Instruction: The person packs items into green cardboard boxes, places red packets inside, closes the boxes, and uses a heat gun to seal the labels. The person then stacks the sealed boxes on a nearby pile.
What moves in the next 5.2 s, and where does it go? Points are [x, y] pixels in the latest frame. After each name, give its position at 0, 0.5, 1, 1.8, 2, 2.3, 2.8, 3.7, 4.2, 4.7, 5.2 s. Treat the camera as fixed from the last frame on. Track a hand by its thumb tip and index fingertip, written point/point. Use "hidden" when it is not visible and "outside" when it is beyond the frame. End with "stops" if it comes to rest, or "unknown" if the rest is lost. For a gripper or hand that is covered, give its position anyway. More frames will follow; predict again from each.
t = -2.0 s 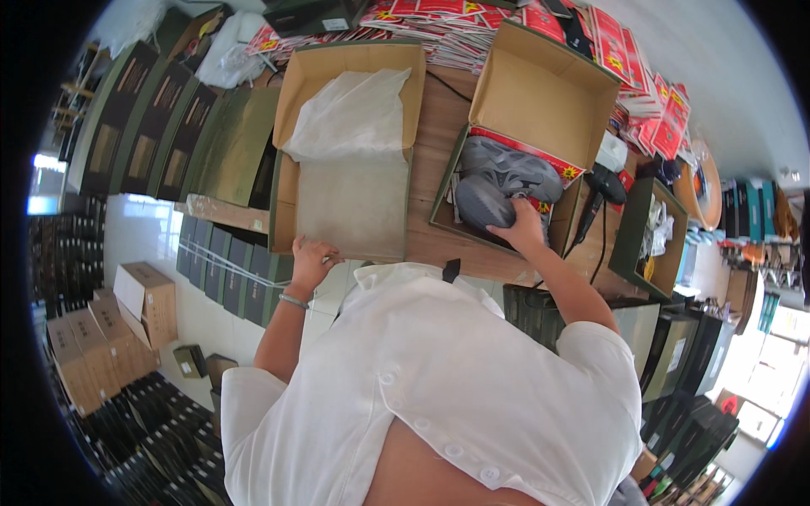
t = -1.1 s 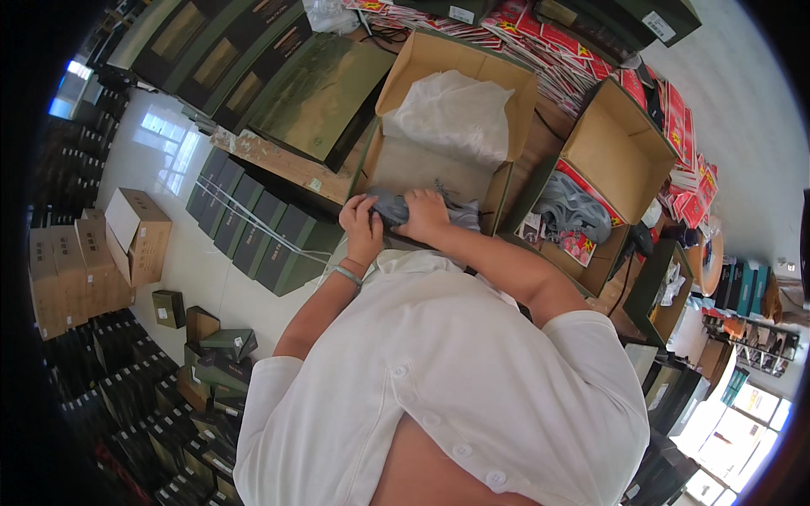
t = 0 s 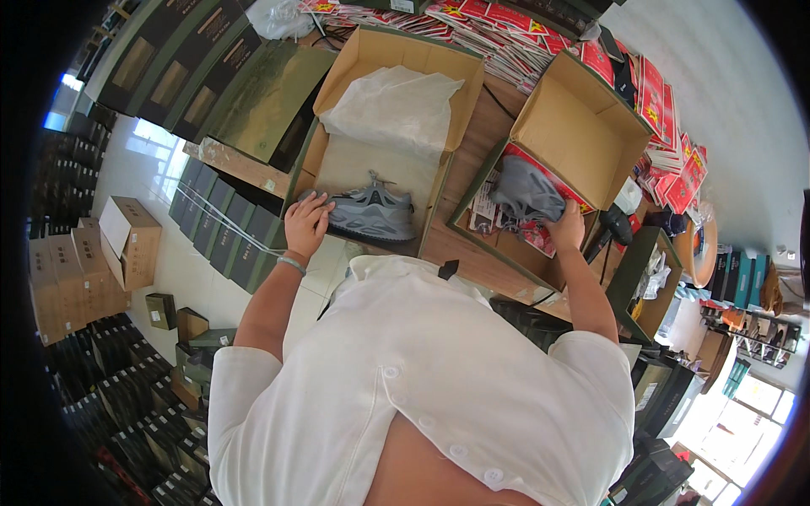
gray sneaker: [529, 190] [391, 116] [351, 164] [369, 169] [384, 165] stops
red packet: [534, 235] [534, 235] [534, 235] [534, 235] [534, 235] [534, 235] [534, 235] [535, 221] [528, 213] [594, 214] [349, 190]
right hand: [545, 220]/[567, 203] [441, 155]/[464, 131] [388, 183]/[393, 156] [402, 182]/[408, 158] [486, 195]/[504, 190] [479, 213]/[508, 196] [479, 210]/[506, 195] [517, 213]/[525, 212] [529, 205]/[526, 206] [585, 220]/[588, 215] [350, 185]/[358, 158]

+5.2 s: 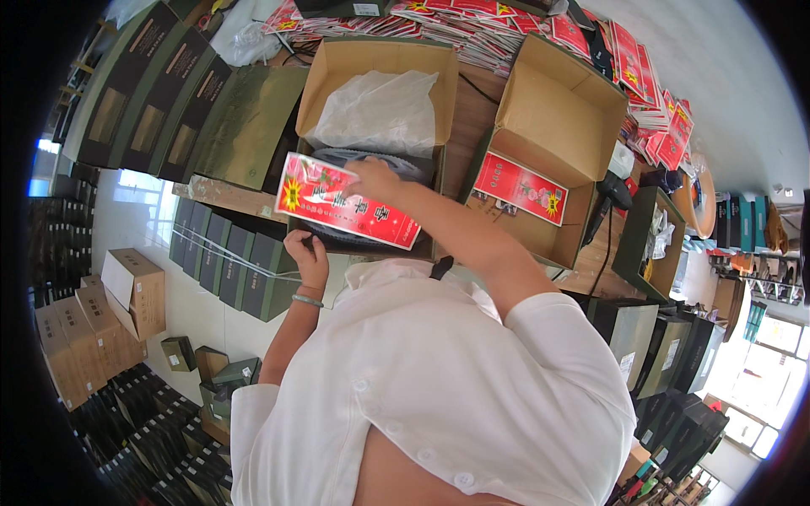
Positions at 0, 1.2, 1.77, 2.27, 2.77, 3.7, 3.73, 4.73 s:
red packet: [521, 187] [627, 189] [708, 256] [711, 222] hidden hidden hidden hidden
small white tag card: [505, 207] [505, 207] [505, 207] [505, 207] [505, 207] [497, 174] [495, 172] [646, 181]
left hand: [318, 239]/[310, 231] [309, 243]/[302, 229] [506, 216]/[510, 199] [515, 208]/[514, 203] [457, 234]/[456, 229] [430, 248]/[432, 242] [429, 249]/[432, 242] [433, 238]/[433, 232]
right hand: [347, 197]/[350, 170] [569, 200]/[566, 196] [561, 215]/[542, 201] [546, 202]/[548, 185] [640, 102]/[630, 105] [478, 184]/[507, 171] [474, 183]/[503, 171] [662, 201]/[662, 209]

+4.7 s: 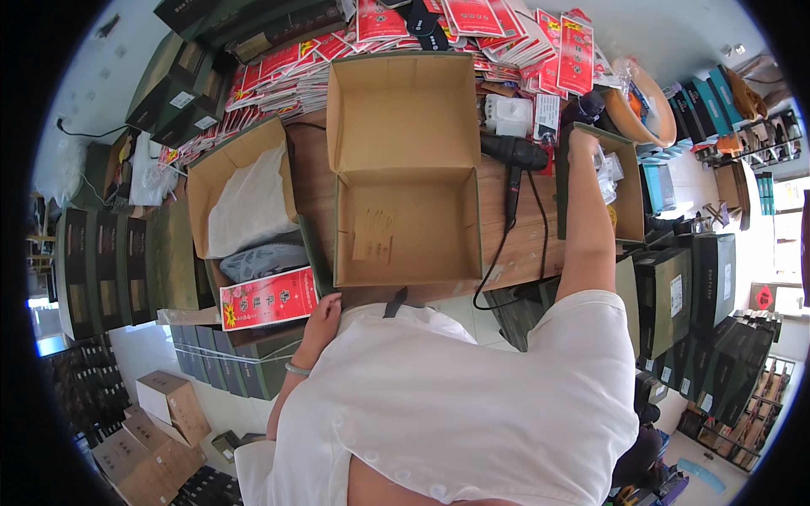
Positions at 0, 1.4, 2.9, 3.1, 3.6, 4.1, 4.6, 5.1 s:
white tissue paper: [249, 205] [239, 221] [270, 293] [268, 302] stops
left hand: [336, 304]/[337, 296] [305, 326]/[308, 315] [242, 342]/[243, 329] [241, 351]/[239, 345] [252, 351]/[240, 343] [241, 346]/[250, 336] [253, 352]/[240, 343] [276, 355]/[272, 343]
right hand: [575, 127]/[581, 135] [258, 250]/[253, 248] [338, 308]/[323, 305] [340, 307]/[318, 313] [315, 333]/[304, 326] [334, 345]/[314, 325] [342, 320]/[332, 317] [308, 348]/[311, 330]

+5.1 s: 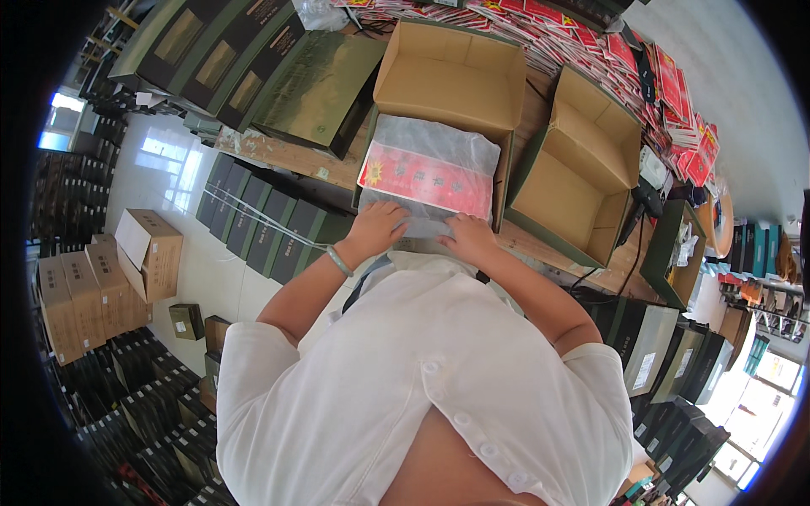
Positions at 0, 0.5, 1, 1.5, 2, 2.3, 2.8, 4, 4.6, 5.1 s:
green shoebox: [439, 130] [439, 130] [445, 126] [429, 158] [432, 142] [433, 111] [380, 76] [377, 84] stops
green shoebox with white labels: [576, 171] [576, 171] [576, 171] [576, 171] [576, 171] [576, 171] [576, 171] [576, 171] [553, 170] [517, 112]
left hand: [404, 227]/[407, 213] [393, 214]/[382, 205] [354, 198]/[359, 197] [335, 166]/[344, 176] [360, 158]/[362, 159] [349, 147]/[367, 158] [349, 153]/[381, 152] [453, 171]/[453, 175] [471, 177]/[464, 173] [511, 129]/[490, 84]
right hand: [439, 240]/[448, 226] [467, 181]/[475, 184] [524, 117]/[512, 125] [493, 189]/[500, 184] [483, 188]/[501, 185] [446, 176]/[473, 142] [398, 153]/[393, 123] [622, 224]/[615, 220] [622, 224]/[606, 217] [605, 227]/[616, 235]

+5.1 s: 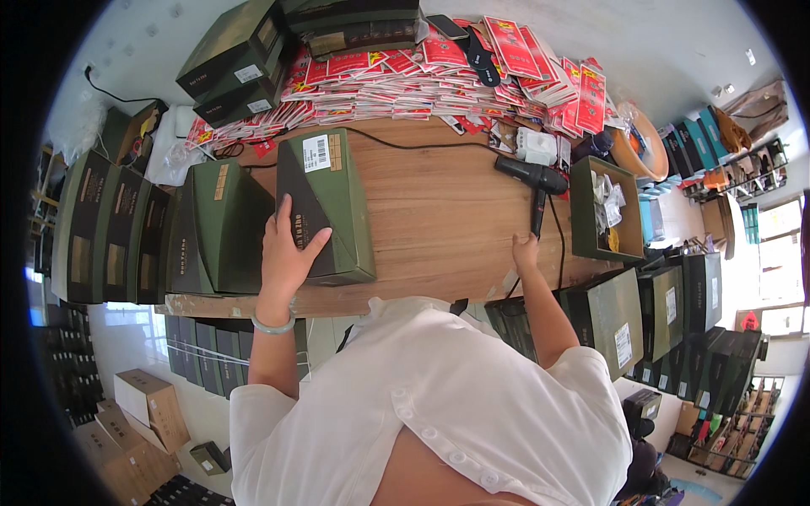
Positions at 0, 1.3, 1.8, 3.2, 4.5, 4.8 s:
green shoebox with white labels: [325, 209] [368, 202] [361, 204] stops
black hair dryer: [537, 177] [505, 177] [479, 187] [481, 192] [478, 179] [473, 177]
left hand: [323, 231]/[291, 197] [366, 260]/[365, 203] [369, 264]/[357, 205] [364, 262]/[345, 202] stops
right hand: [512, 234]/[531, 233] [516, 222]/[513, 217] [488, 236]/[498, 209] [493, 250]/[502, 227] [486, 237]/[496, 212] [483, 231]/[492, 210]

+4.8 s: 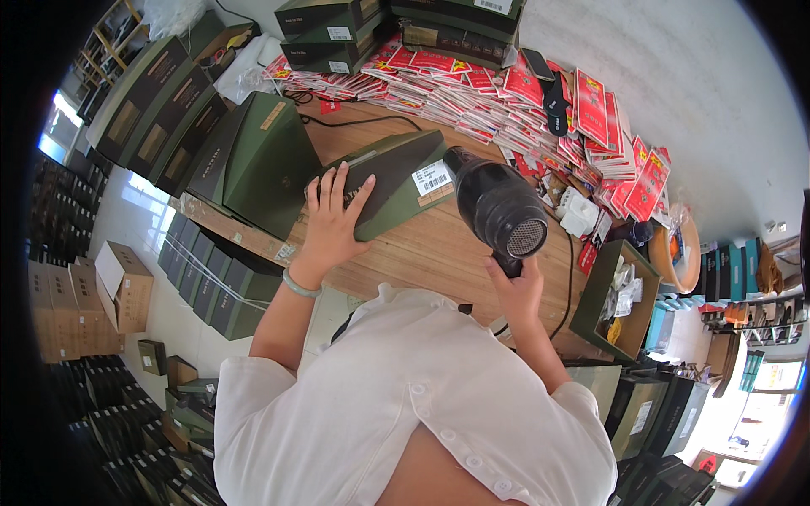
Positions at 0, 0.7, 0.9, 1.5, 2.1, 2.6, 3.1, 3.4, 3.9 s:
black hair dryer: [497, 206] [497, 201] [501, 201] [493, 218] [505, 192] [505, 191] [499, 196] [500, 193] [491, 198]
right hand: [485, 260]/[504, 246] [484, 263]/[504, 246] [485, 262]/[504, 248] [483, 275]/[500, 258] [494, 249]/[514, 235] [494, 246]/[515, 234] [488, 251]/[509, 234] [486, 251]/[503, 238] [479, 254]/[499, 238]

